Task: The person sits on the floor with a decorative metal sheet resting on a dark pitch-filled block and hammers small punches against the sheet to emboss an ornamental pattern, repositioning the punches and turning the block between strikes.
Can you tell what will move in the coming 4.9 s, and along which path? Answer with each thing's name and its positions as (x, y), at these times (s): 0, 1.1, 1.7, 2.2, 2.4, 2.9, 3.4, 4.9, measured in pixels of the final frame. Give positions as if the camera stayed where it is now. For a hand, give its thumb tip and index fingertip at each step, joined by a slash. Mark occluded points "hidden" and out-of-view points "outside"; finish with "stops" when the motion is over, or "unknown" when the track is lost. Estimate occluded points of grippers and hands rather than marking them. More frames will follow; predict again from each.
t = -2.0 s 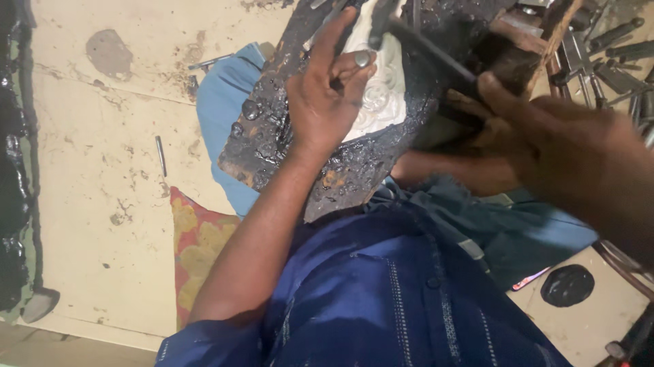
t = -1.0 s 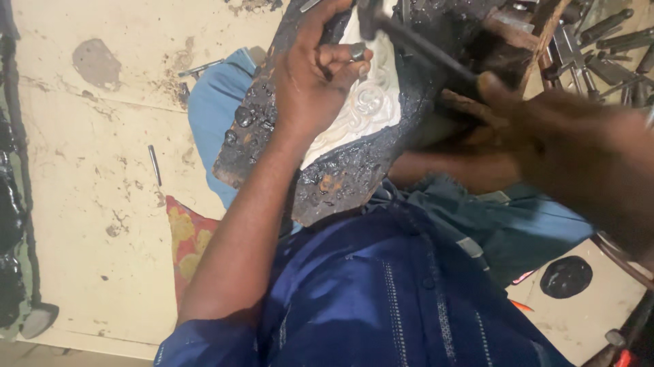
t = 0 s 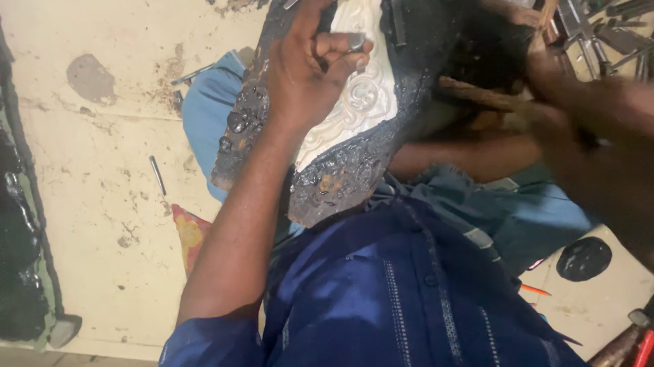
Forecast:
dark-handled metal hammer: hidden (551, 62) (437, 65) hidden hidden hidden hidden hidden
thick round-headed steel punch: (357, 47) (366, 47) (371, 52) (369, 49) (364, 49) (359, 50) (356, 55) (363, 49)
right hand: (523, 114)/(519, 89) (533, 130)/(556, 63) (511, 155)/(515, 118) (515, 147)/(519, 110) (519, 133)/(521, 96) (493, 142)/(494, 95) (490, 150)/(497, 104) (527, 143)/(531, 118)

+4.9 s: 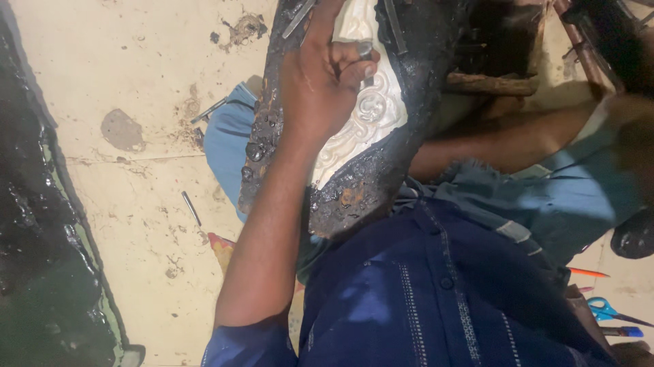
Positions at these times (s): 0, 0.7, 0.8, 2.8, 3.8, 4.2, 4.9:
dark-handled metal hammer: hidden hidden hidden (637, 66) (492, 68) (437, 83) (420, 95)
dark pitch block with embossed metal sheet: (364, 100) (364, 100) (364, 100) (398, 70) (392, 86) stops
thick round-headed steel punch: (366, 58) (367, 56) (368, 56) hidden (347, 80) (347, 83) (354, 83)
left hand: (367, 64)/outside (373, 61)/outside (371, 63)/outside outside (353, 78)/(332, 39) (357, 76)/(325, 33) (341, 82)/(330, 37)
right hand: (558, 124)/(558, 96) (543, 112)/(540, 77) (535, 111)/(532, 73) (580, 168)/(587, 149) (538, 159)/(542, 106) (508, 152)/(502, 106) (513, 154)/(500, 115)

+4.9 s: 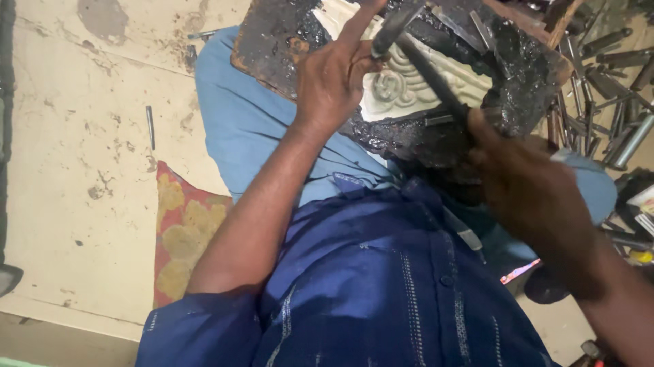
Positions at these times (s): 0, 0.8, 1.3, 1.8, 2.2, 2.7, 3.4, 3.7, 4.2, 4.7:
dark-handled metal hammer: (434, 80) (590, 82) (577, 39) (595, 109) (523, 66) (631, 53) (525, 74) (516, 69) (554, 79) (595, 90)
dark pitch block with embossed metal sheet: (404, 69) (404, 69) (400, 56) (418, 40) (431, 37) stops
thick round-headed steel punch: (375, 55) (357, 36) (217, 1) outside outside outside (412, 4) (415, 3) (415, 13) (418, 17)
left hand: (362, 52)/outside (343, 45)/(340, 8) (227, 2)/outside outside outside (397, 8)/outside (402, 4)/outside (405, 7)/outside (403, 18)/outside (403, 17)/(412, 2)
right hand: (494, 158)/(495, 120) (568, 141)/(566, 139) (546, 105)/(552, 96) (557, 183)/(558, 168) (524, 145)/(532, 113) (566, 131)/(598, 84) (531, 138)/(532, 134) (524, 124)/(538, 84) (498, 146)/(511, 109) (540, 139)/(539, 119)

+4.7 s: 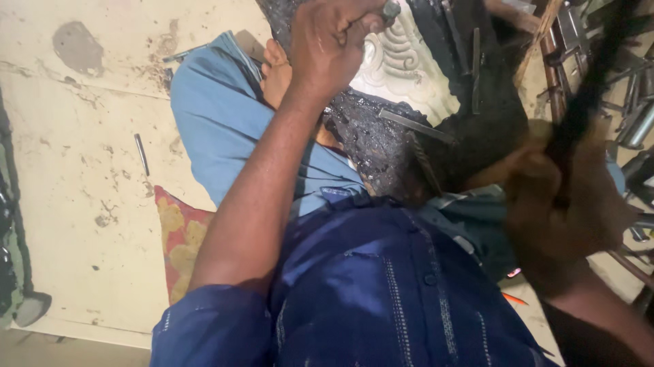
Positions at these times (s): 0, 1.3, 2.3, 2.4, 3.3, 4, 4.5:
dark-handled metal hammer: (591, 82) (505, 54) (450, 50) (511, 54) (496, 62) (563, 67) (486, 67)
thick round-headed steel punch: (390, 12) outside (360, 2) outside outside (372, 2) (375, 7)
left hand: (374, 14)/outside (354, 4)/outside (359, 3)/outside (354, 2)/outside outside (353, 4)/(350, 1) (357, 4)/outside
right hand: (532, 139)/(531, 117) (500, 140)/(522, 90) (474, 128)/(492, 84) (503, 135)/(525, 98) (485, 110)/(502, 72) (482, 136)/(491, 97) (486, 135)/(501, 108)

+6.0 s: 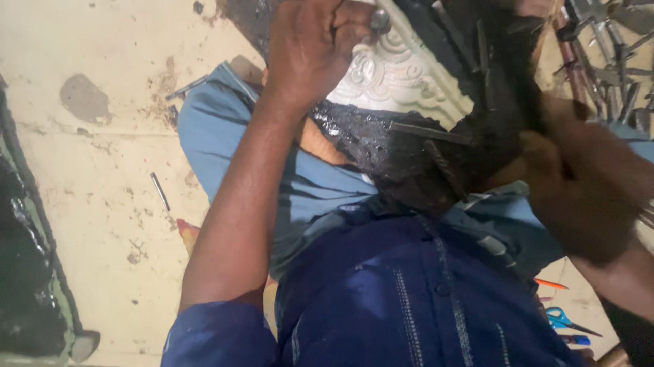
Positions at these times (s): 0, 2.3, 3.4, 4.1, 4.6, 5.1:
dark-handled metal hammer: hidden (610, 139) (504, 186) hidden hidden (523, 130)
dark pitch block with embossed metal sheet: (396, 66) (387, 55) (388, 76) (385, 71) (395, 71) (395, 71)
thick round-headed steel punch: (378, 22) hidden (207, 79) (267, 101) stops
left hand: (355, 23)/(348, 13) outside (227, 84)/(209, 65) (234, 83)/(211, 40) (172, 155)/(140, 138) (201, 97)/(163, 90)
right hand: (527, 131)/(536, 104) (543, 212)/(543, 205) (527, 254)/(515, 241) (489, 60)/(498, 31) unknown

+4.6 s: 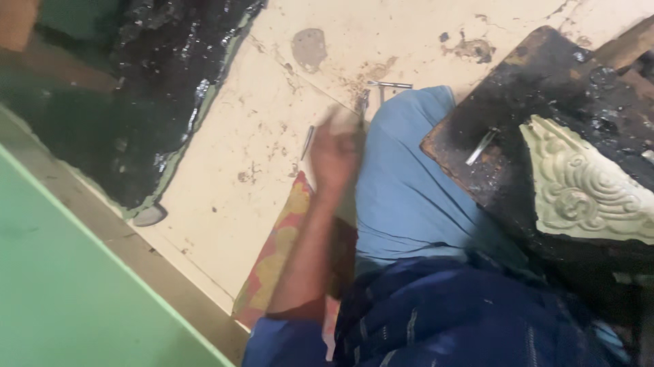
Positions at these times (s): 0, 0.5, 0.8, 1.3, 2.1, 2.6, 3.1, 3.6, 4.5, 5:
dark-handled metal hammer: hidden outside outside outside outside (632, 337) (653, 280) outside outside outside
thin steel punch: (307, 144) (307, 144) (307, 144) (307, 144) (292, 145) (314, 130) (309, 147) stops
short steel punch: hidden hidden hidden (309, 118) (309, 121) (309, 122) (532, 151) (572, 155) (569, 168) (581, 170)
left hand: (349, 134)/(340, 109) (384, 105)/(361, 83) (378, 96)/(376, 88) (370, 158)/(366, 139) (339, 142)/(314, 106) (335, 133)/(322, 117) (539, 169)/(552, 146) (568, 170)/(574, 165) (562, 178)/(574, 166) (581, 185)/(576, 177)

